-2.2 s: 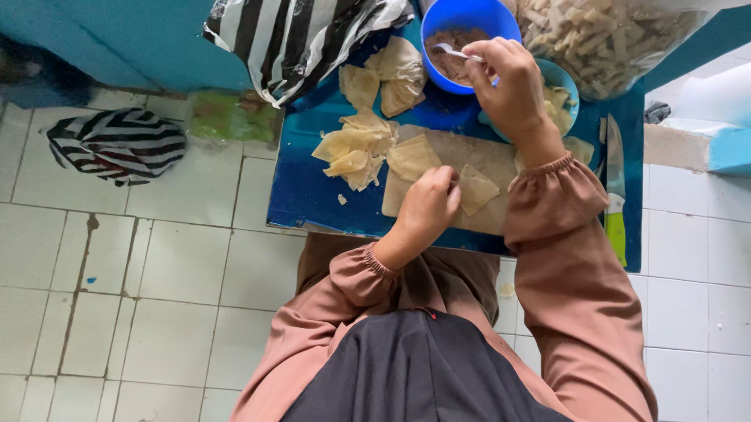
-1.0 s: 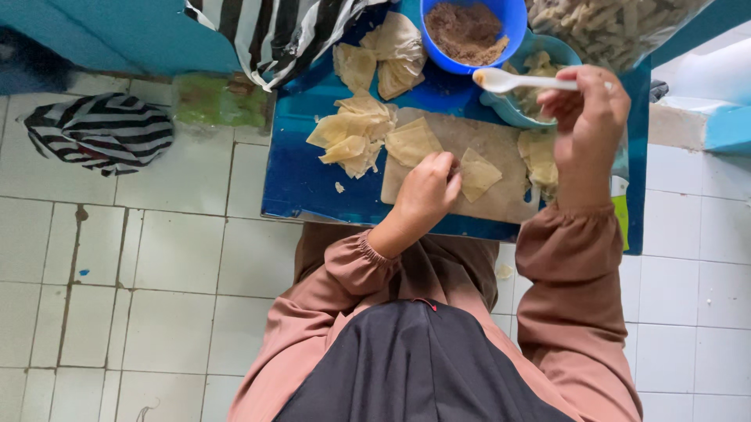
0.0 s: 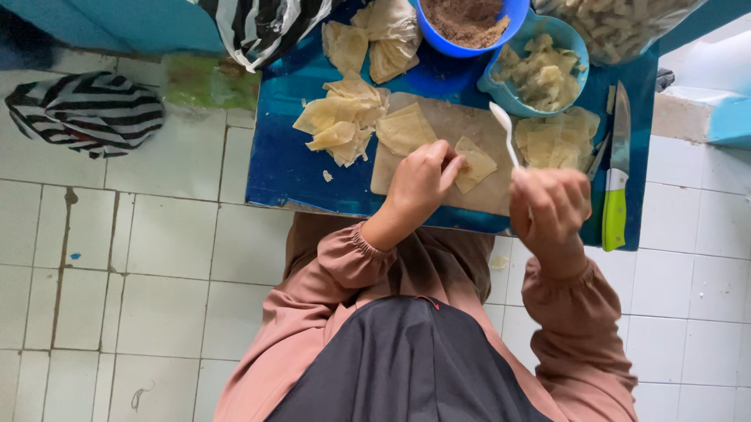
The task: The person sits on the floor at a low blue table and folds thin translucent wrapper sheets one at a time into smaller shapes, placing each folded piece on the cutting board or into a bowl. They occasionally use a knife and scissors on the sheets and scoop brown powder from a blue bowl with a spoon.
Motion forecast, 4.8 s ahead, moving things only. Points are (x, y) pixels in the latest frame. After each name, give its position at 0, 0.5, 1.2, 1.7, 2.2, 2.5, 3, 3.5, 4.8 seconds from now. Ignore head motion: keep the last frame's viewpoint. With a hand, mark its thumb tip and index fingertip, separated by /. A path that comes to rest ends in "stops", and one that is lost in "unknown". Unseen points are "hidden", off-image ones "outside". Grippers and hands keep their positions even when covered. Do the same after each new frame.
white plastic spoon: (508, 135) (452, 16) stops
pale yellow wrapper sheet: (474, 164) (474, 164) (473, 163) (467, 162) (465, 157) (468, 157) (464, 152) (461, 151) (456, 139)
left hand: (460, 158)/(450, 160) (459, 160)/(453, 160) (462, 160)/(456, 160) (454, 167)/(457, 161) (459, 168)/(453, 167) (458, 163)/(455, 160) (456, 157)/(453, 151) (453, 161)/(445, 156) (439, 159)/(448, 125)
right hand: (512, 178)/(516, 172) (481, 69)/(492, 31) (501, 152)/(507, 137) (484, 172)/(479, 162) (476, 162)/(481, 160) (477, 174)/(476, 163) (473, 160)/(474, 155) (471, 159)/(474, 153) (463, 152)/(462, 135)

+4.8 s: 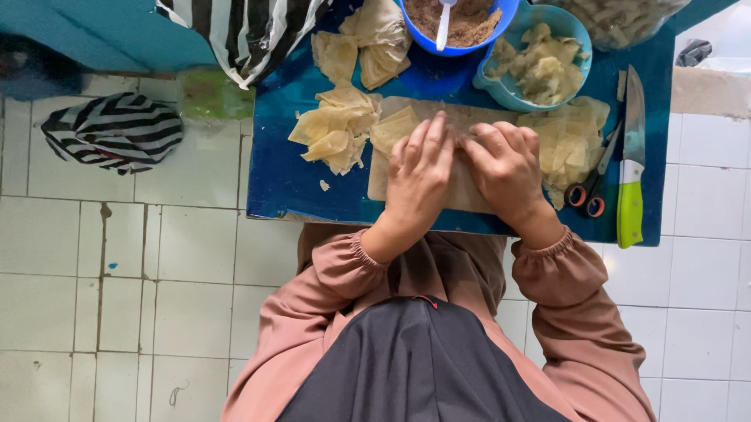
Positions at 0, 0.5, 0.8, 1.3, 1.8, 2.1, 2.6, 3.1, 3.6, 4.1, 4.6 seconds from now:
pale yellow wrapper sheet: (458, 140) (542, 14) hidden hidden hidden hidden hidden hidden hidden hidden hidden
pale yellow wrapper sheet: hidden hidden hidden hidden (562, 138) (587, 131) (587, 138) (586, 146) (585, 154) stops
pale yellow wrapper sheet: hidden hidden hidden hidden hidden hidden hidden (538, 146) (491, 165) (487, 163) (487, 171)
left hand: (441, 161)/(448, 126) (399, 165)/(386, 128) (398, 167)/(384, 130) (394, 180)/(393, 155) (440, 201)/(448, 182) (482, 196)/(492, 181) (483, 197)/(494, 182) (496, 167)/(514, 158) (479, 170)/(490, 161) (490, 191)/(492, 175) (485, 193)/(489, 184)
right hand: (466, 153)/(464, 135) (549, 26)/(555, 19) unknown

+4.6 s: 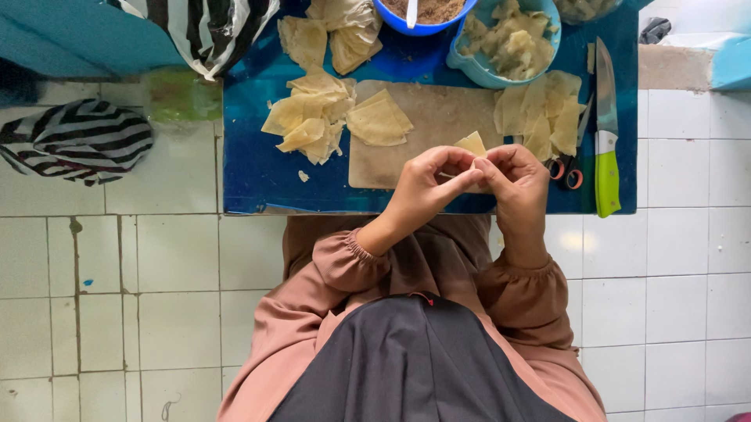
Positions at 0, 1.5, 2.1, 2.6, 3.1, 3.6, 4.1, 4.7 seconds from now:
pale yellow wrapper sheet: (471, 148) (478, 174) (497, 168) (481, 130) (476, 120) (457, 127) stops
pale yellow wrapper piece: hidden hidden hidden hidden (514, 107) (527, 135) (441, 146) (532, 135)
left hand: (470, 171)/(473, 161) (463, 171)/(461, 158) (479, 156)/(474, 151) (463, 129)/(464, 123) (451, 117)/(455, 106) (498, 162)/(506, 122) (432, 146)/(443, 138) (452, 132)/(453, 111)
right hand: (484, 160)/(485, 159) (497, 179)/(499, 170) (524, 175)/(513, 168) (532, 145)/(539, 140) (524, 112)/(532, 106) (552, 133)/(543, 123) (466, 148)/(466, 135) (559, 140)/(547, 133)

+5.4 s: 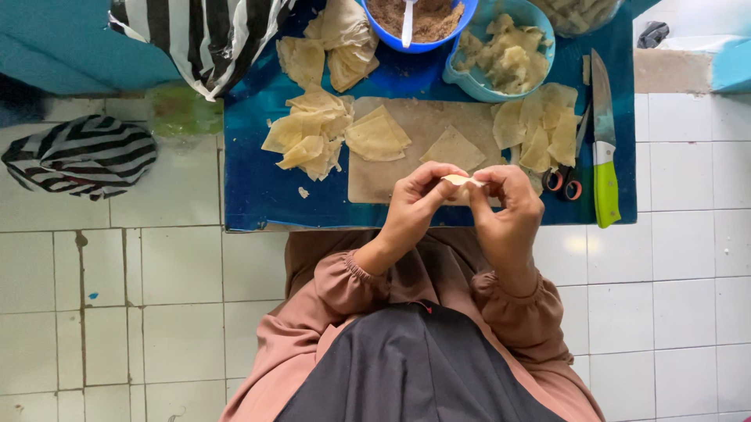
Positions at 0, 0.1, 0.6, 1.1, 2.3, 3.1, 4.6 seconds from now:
pale yellow wrapper piece: (461, 182) (454, 185) (448, 162) (463, 170) (454, 186) (461, 163) (460, 162)
left hand: (452, 182)/(461, 175) (442, 180)/(452, 172) (438, 171)/(436, 159) (445, 172)/(449, 166) (451, 173)/(454, 166) (447, 159)/(438, 152) (449, 156)/(432, 146)
right hand: (473, 182)/(481, 177) (482, 176)/(487, 173) (553, 137)/(556, 130) (557, 151)/(556, 130) (462, 180)/(464, 166) (498, 125)/(505, 103) (491, 159)/(463, 124)

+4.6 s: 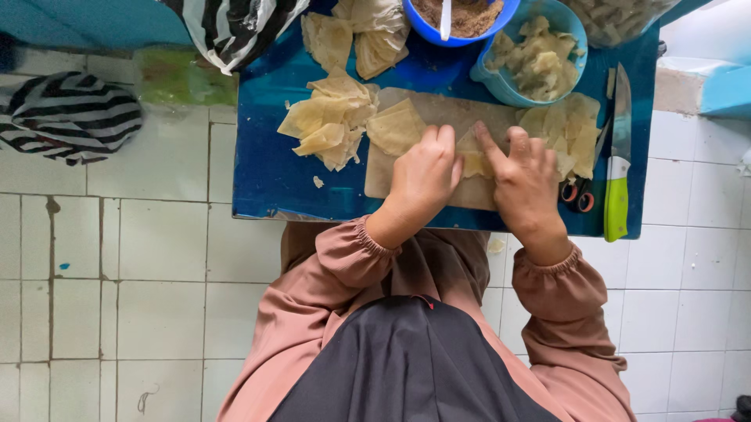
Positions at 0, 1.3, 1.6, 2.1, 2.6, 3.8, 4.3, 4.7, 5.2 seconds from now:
white plastic spoon: (446, 18) outside outside outside (539, 87) outside (429, 3) stops
left hand: (463, 157)/(447, 145) (461, 143)/(454, 134) (463, 150)/(466, 135) (460, 150)/(461, 130) (452, 157)/(453, 132) (465, 154)/(462, 148) (463, 169)/(479, 156) (462, 156)/(460, 152) (446, 179)/(461, 155)
right hand: (504, 164)/(481, 127) (445, 11)/outside outside outside (602, 85)/(586, 80) (468, 32)/outside (487, 157)/(496, 156) (485, 153)/(489, 145) (484, 165)/(482, 154)

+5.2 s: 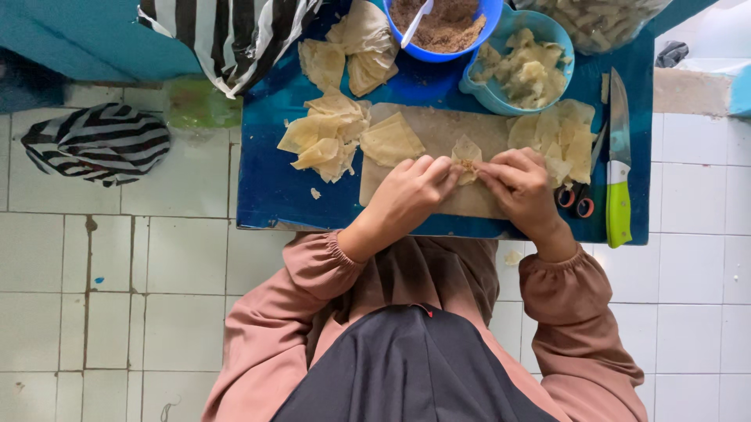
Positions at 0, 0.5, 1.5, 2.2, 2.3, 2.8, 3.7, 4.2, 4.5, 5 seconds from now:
pale yellow wrapper sheet: (466, 159) (470, 160) (467, 156) (467, 158) (466, 157) (468, 157) (470, 150) (465, 148) (459, 139) outside
left hand: (444, 191)/(457, 167) (461, 163)/(453, 163) (456, 169)/(461, 166) (451, 178)/(457, 171) (452, 177)/(456, 170) (457, 168)/(452, 164) (451, 167)/(454, 157) (459, 165)/(455, 130) (453, 156)/(440, 109) (389, 182)/(370, 145)
right hand: (483, 176)/(480, 165) (474, 180)/(482, 169) (479, 171)/(483, 163) (485, 174)/(484, 167) (484, 170)/(485, 165) (481, 173)/(482, 167) (473, 163)/(475, 154) (483, 161)/(475, 143) (473, 153)/(469, 133) outside

